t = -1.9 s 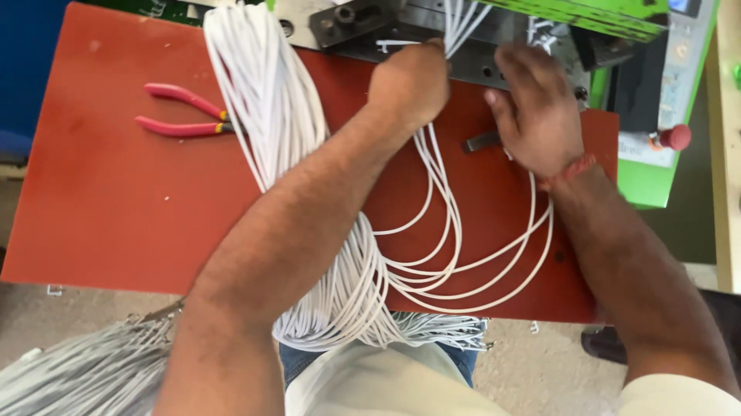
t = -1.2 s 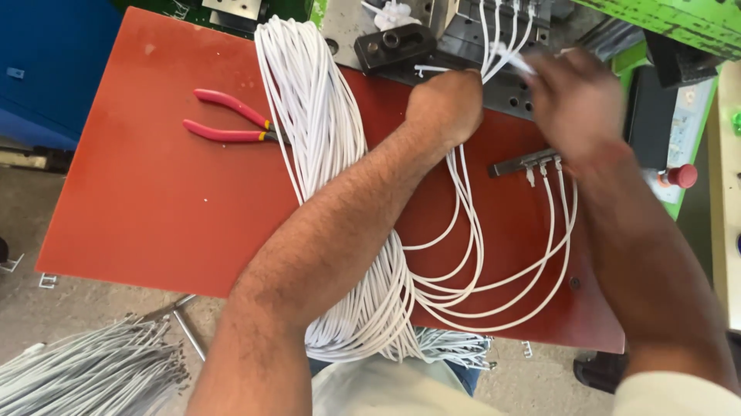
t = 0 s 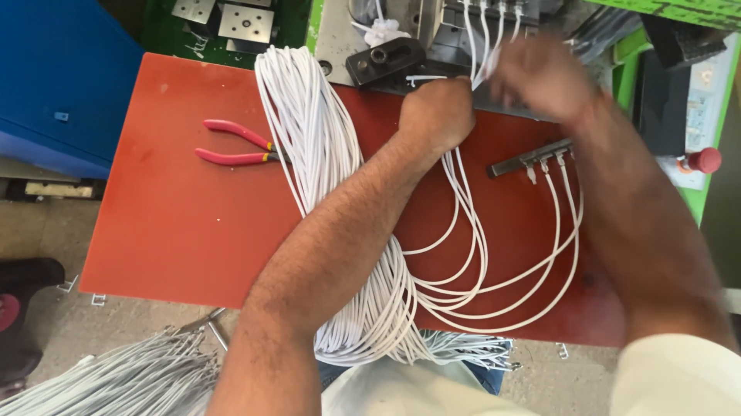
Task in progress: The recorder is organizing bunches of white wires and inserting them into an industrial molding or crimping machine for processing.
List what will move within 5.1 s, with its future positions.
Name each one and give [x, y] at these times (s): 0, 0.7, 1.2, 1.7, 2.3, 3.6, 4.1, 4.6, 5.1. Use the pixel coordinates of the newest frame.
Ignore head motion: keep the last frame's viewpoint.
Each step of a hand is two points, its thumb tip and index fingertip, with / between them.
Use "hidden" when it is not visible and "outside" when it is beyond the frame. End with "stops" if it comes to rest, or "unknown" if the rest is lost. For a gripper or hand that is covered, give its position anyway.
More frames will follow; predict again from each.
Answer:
dark metal fixture bar: [537, 155] [537, 155] [537, 155] [537, 155] [537, 155] [501, 108] [491, 76] [482, 45] [473, 16]
dark metal fixture bar: [492, 5] [490, 1] [486, 39] [482, 86] [467, 129] stops
bunch of four white wires: [464, 202] [458, 202] [456, 200] [474, 229] [182, 345] hidden hidden hidden hidden
bunch of three white wires: [549, 268] [549, 268] [549, 268] [549, 268] [549, 268] [510, 264] [463, 116] [466, 130] [474, 203]
left hand: [457, 105]/[458, 98] [463, 101]/[454, 97] [479, 93]/[472, 92] [515, 218]/[491, 209] [147, 344]/[165, 346] [422, 276]/[410, 270] [403, 138]/[389, 142] [408, 166]/[385, 159] [490, 76]/[469, 79]
right hand: [501, 61]/[496, 85] [551, 16]/outside [533, 54]/[554, 34] [510, 103]/[517, 73] [519, 138]/[523, 104] [489, 109]/[497, 96] unknown

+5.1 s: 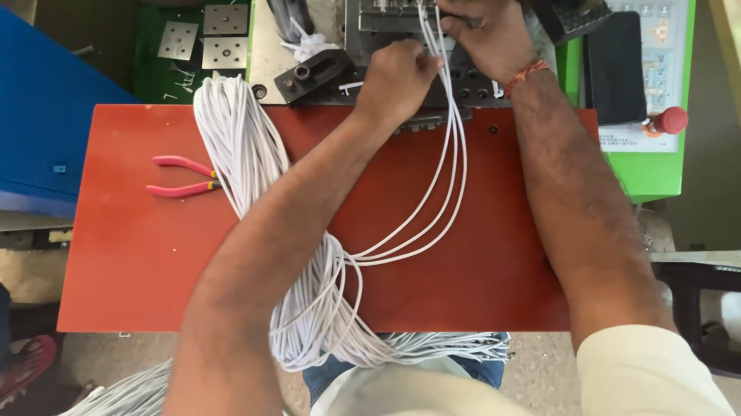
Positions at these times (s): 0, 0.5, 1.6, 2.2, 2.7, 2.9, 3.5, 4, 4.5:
bunch of three white wires: [446, 191] [444, 188] [440, 197] [441, 197] [442, 199] [442, 200] [441, 199] [426, 203] [435, 194]
left hand: [441, 62]/[423, 68] [409, 39]/[409, 61] [415, 17]/[408, 25] [412, 19]/[411, 26] [414, 18]/[412, 24] [412, 19]/[413, 27] [405, 26]/[398, 27] [409, 51]/[401, 16] [397, 37]/[406, 3]
right hand: [443, 26]/[441, 4] [440, 28]/[445, 9] [422, 32]/[409, 3] [426, 33]/[406, 7] [430, 30]/[407, 7] [429, 30]/[408, 15] [426, 36]/[405, 10] [436, 41]/[432, 14] [413, 48]/outside

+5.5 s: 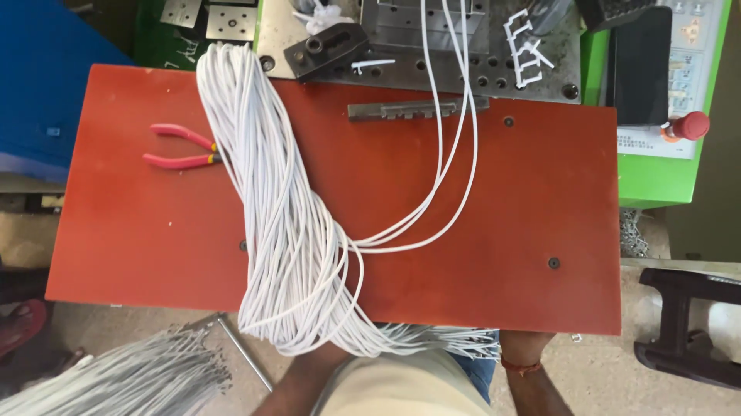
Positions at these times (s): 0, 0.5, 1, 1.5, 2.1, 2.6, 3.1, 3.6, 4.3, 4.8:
bunch of four white wires: hidden hidden hidden hidden hidden [447, 391] [540, 263] [547, 239] [513, 298] [515, 297]
left hand: [342, 322]/[335, 299] [344, 294]/[339, 271] [361, 298]/[356, 276] [339, 370]/[348, 356] [331, 407]/[339, 407] [418, 382]/[433, 360] [554, 309]/[537, 297] [531, 267]/[515, 244] [518, 143]/[523, 143] [490, 179]/[493, 135]
right hand: [522, 291]/[552, 270] [510, 288]/[534, 262] [523, 279]/[533, 264] [401, 362]/[400, 334] [401, 360]/[393, 354] [443, 401]/[448, 388] [702, 364]/[660, 318] [633, 124]/[611, 120] [499, 201]/[483, 209] [507, 182]/[495, 184]

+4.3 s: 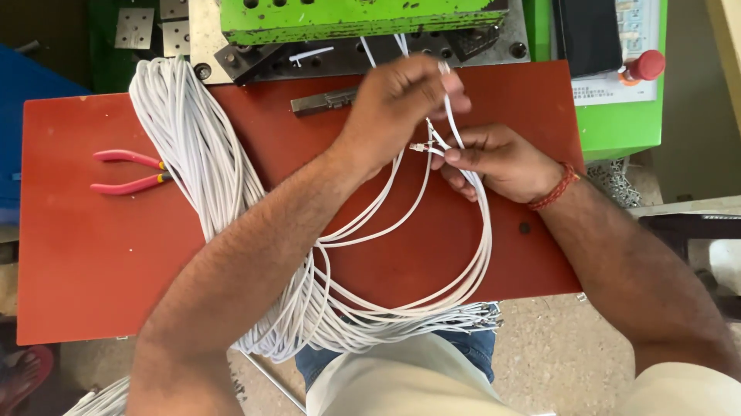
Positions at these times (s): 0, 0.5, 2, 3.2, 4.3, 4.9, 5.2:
dark metal fixture bar: [333, 99] [333, 99] [474, 118] [467, 123] stops
bunch of four white wires: [480, 248] [487, 248] [491, 269] stops
left hand: [450, 79]/[460, 81] [432, 126]/[429, 80] [426, 162]/[415, 140] [424, 166]/[409, 147] [421, 168]/[407, 152] [421, 167]/[404, 155] [421, 168]/[404, 158]
right hand: [451, 151]/[439, 164] [458, 130]/[448, 135] [460, 154]/[463, 137] [473, 155]/[474, 144] [487, 135]/[488, 132] [478, 137]/[490, 136] [477, 133]/[488, 131]

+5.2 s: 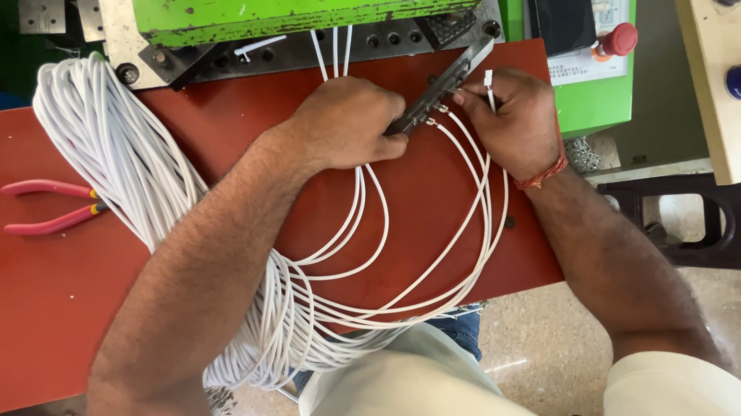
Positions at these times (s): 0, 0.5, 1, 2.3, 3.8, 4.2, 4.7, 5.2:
dark metal fixture bar: [442, 86] [446, 88] [448, 85] [448, 85] [455, 79] [453, 78] [449, 85] [411, 97]
bunch of three white wires: [364, 210] [364, 210] [364, 210] [374, 177] [370, 180] [367, 181] [360, 184] [361, 184]
bunch of four white wires: [479, 248] [487, 247] [484, 253] [494, 244] [504, 241] [501, 239] [498, 250] [494, 267]
left hand: [398, 142]/[378, 130] [394, 148]/[377, 128] [407, 144]/[421, 82] [376, 47]/[358, 31] outside/[373, 10] outside/[371, 15] [354, 8]/[366, 21] [352, 7]/[367, 20]
right hand: [459, 95]/[471, 91] [478, 99]/[475, 82] [476, 98]/[482, 81] [490, 69]/[497, 51] [497, 59]/[499, 54] [496, 57]/[498, 52] [499, 59]/[499, 52] [467, 88]/[468, 77]

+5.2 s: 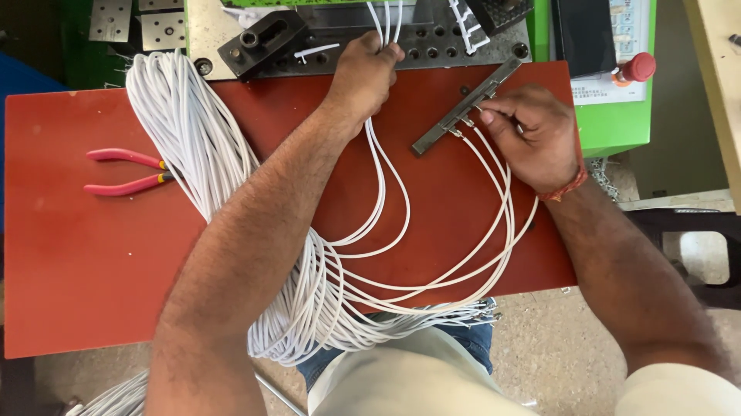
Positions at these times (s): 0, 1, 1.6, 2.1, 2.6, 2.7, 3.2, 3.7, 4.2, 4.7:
dark metal fixture bar: hidden hidden hidden hidden hidden hidden outside outside [372, 41] [355, 82]
bunch of three white wires: [386, 187] [390, 191] [396, 191] [396, 185] [391, 177] [396, 178] [392, 170] [395, 170] [394, 145] [114, 354]
bunch of four white wires: [505, 245] [454, 221] stops
white plastic sprue: hidden hidden hidden hidden [381, 17] [503, 107] hidden hidden hidden hidden
left hand: [390, 47]/[400, 59] [392, 54]/[396, 62] [400, 50]/[401, 61] [399, 46]/[399, 52] [393, 39]/[394, 45] [403, 41]/[401, 47] [397, 38]/[395, 40] [401, 31]/[398, 40] [432, 145]/[422, 133] [40, 385]/[75, 379]
right hand: [481, 115]/[482, 106] [392, 20]/[400, 17] [454, 21]/[442, 3] unknown

